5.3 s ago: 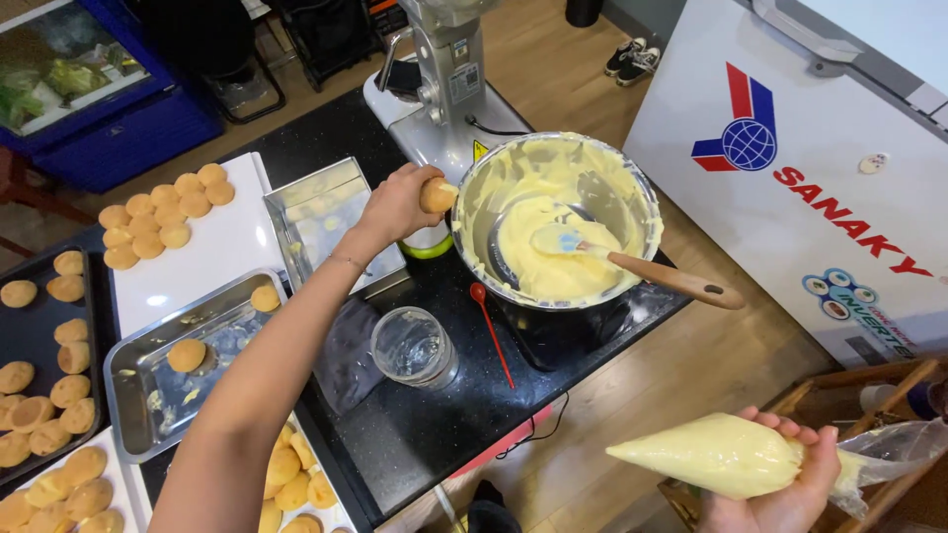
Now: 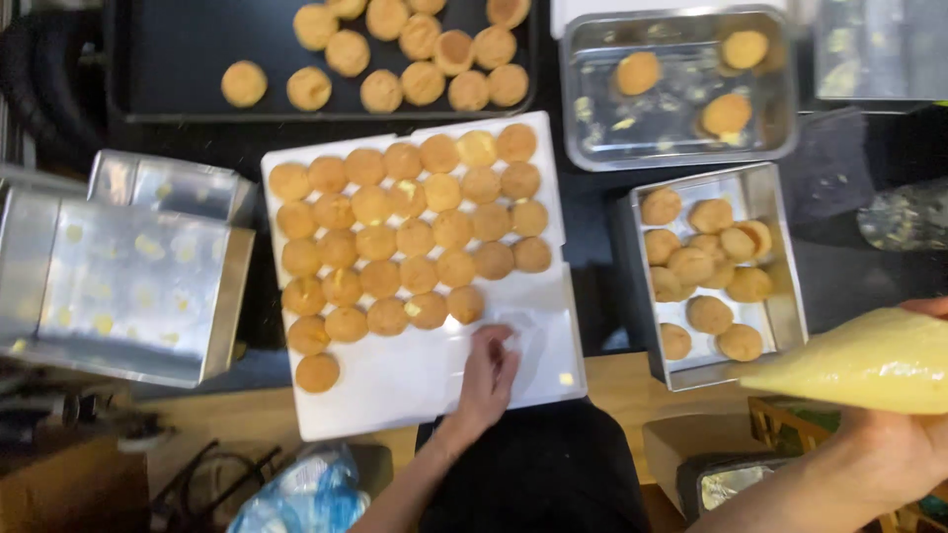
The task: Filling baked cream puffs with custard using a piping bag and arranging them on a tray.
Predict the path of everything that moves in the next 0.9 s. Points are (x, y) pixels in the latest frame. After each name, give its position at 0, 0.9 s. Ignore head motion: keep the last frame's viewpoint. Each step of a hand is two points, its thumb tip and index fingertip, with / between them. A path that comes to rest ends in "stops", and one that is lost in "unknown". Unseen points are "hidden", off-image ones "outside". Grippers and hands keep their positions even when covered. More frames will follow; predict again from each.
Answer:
custard-filled piping bag: (867, 364) outside
left hand: (525, 358)/(512, 337) outside

